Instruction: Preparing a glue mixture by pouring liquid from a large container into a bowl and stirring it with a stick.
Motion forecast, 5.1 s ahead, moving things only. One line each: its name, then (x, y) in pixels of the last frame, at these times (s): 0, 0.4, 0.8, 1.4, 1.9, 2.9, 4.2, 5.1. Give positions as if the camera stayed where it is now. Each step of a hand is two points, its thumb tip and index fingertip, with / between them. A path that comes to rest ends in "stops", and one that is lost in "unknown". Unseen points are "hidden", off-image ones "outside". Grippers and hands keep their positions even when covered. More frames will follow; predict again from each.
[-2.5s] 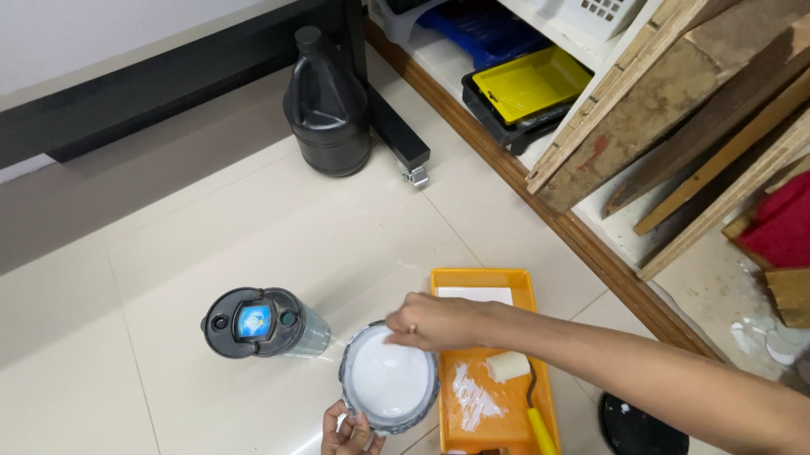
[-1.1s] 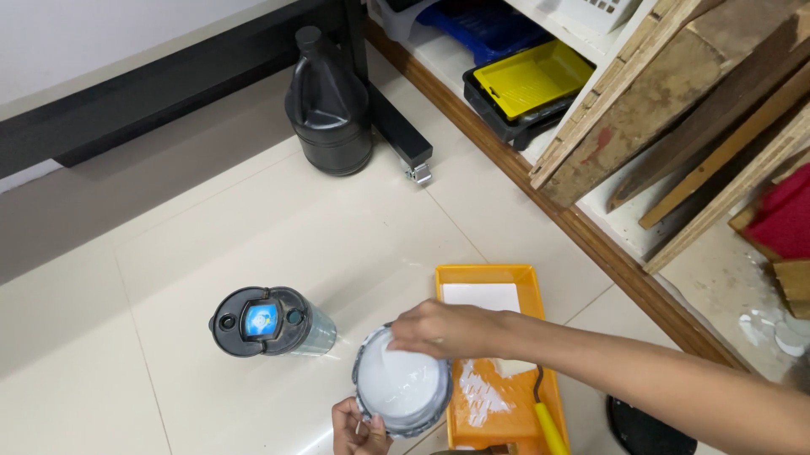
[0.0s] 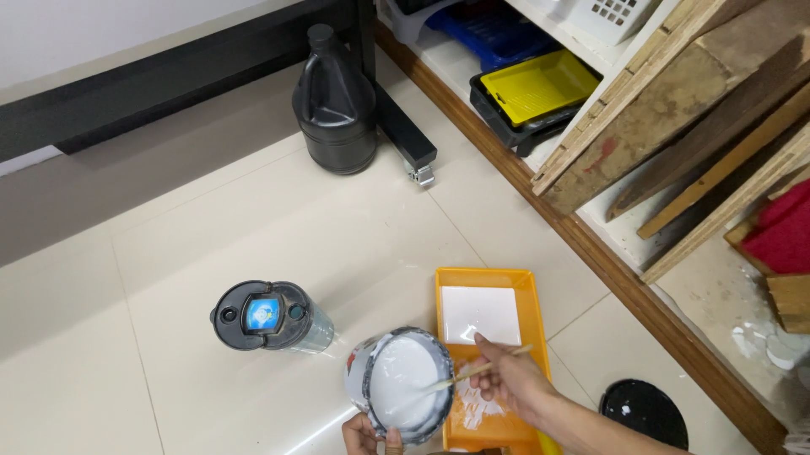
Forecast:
wooden stirring stick: (466, 374) (464, 368) (459, 352) (458, 348) (463, 352) hidden hidden hidden
left hand: (391, 428)/(375, 426) (388, 431)/(373, 429) (384, 432)/(369, 430) (383, 430)/(365, 427) (385, 433)/(369, 428) (369, 423)/(357, 415) stops
right hand: (480, 337)/(473, 364) (453, 351)/(466, 377) (482, 335)/(470, 351) (478, 328)/(470, 346) (485, 335)/(474, 349) (377, 399)/(402, 395) (402, 388)/(412, 389) (382, 369)/(408, 370)

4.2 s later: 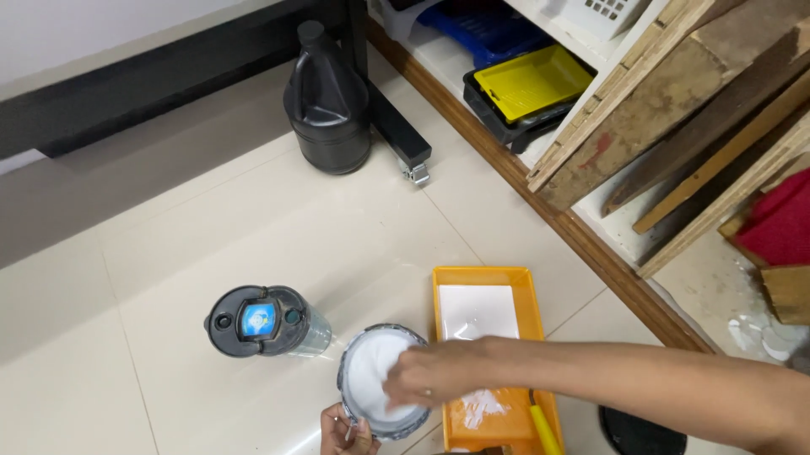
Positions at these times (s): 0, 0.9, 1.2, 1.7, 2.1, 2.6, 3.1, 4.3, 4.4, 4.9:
can of white glue: (382, 382) (385, 383) (386, 387) (385, 378) (386, 379) (386, 379) (391, 381) (385, 388) (387, 388) (379, 362)
right hand: (396, 388)/(406, 388) (376, 369)/(402, 369) (366, 371)/(380, 375) (372, 395)/(398, 391) (385, 379)/(404, 374) (403, 365)/(428, 363) (409, 369)/(434, 369) (361, 382)/(359, 387) (362, 392)/(380, 394) (386, 410)/(385, 423)

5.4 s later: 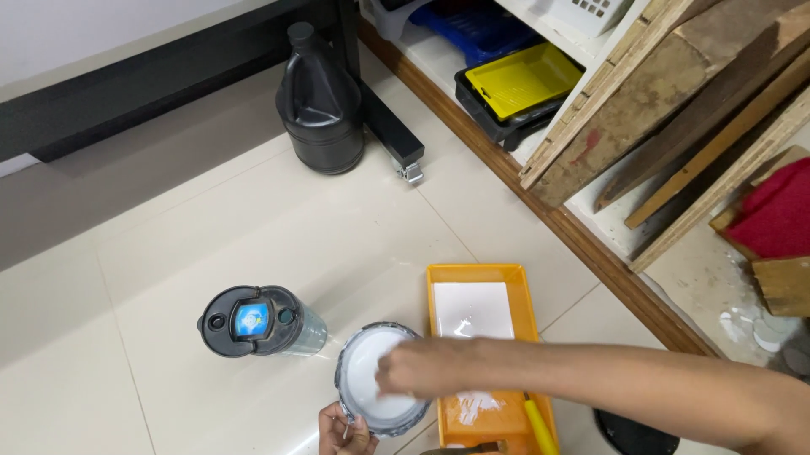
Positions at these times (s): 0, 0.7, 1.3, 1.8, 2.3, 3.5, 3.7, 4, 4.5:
can of white glue: (377, 378) (379, 383) (377, 385) (369, 386) (379, 354) (441, 300) stops
wooden stirring stick: hidden hidden (435, 362) (437, 375) (479, 322) (588, 277) (584, 277) (578, 278) (563, 273)
left hand: (361, 423)/(349, 416) (356, 422)/(342, 417) (362, 427)/(343, 430) (351, 425)/(332, 428) (363, 398)/(345, 393) (461, 340)/(449, 338) stops
right hand: (387, 394)/(404, 388) (395, 361)/(424, 358) (461, 335)/(450, 354) (444, 345)/(437, 365) (476, 319)/(484, 332) (589, 252)/(596, 277) (583, 254)/(590, 278) (578, 255)/(585, 279) (559, 253)/(563, 273)

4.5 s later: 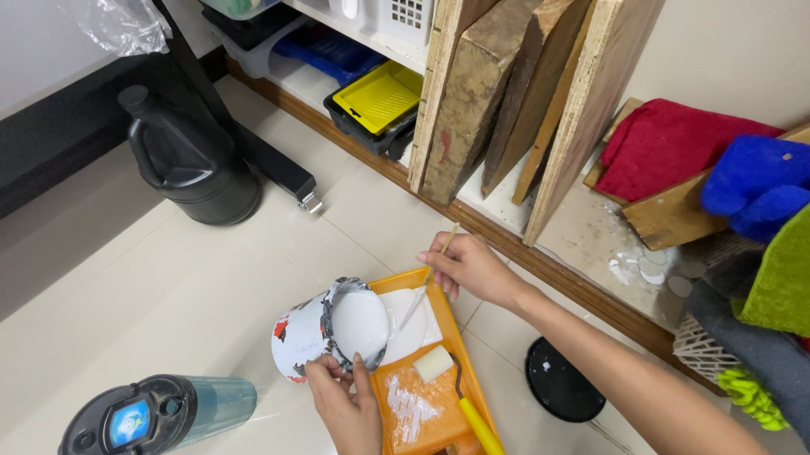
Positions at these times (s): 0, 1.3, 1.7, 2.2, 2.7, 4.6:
can of white glue: (332, 330) (332, 322) (332, 322) (314, 329) (361, 316) (656, 223)
wooden stirring stick: (430, 276) (402, 286) (397, 309) (392, 241) (417, 286) (763, 179)
left hand: (357, 363)/(341, 365) (321, 357)/(305, 361) (321, 356)/(304, 360) (300, 368)/(282, 370) (318, 358)/(309, 342) (256, 354)/(139, 372)
right hand: (421, 257)/(431, 275) (398, 296)/(399, 303) (405, 308)/(395, 319) (386, 247)/(391, 253) (508, 303)/(496, 296) (660, 283)/(669, 209)

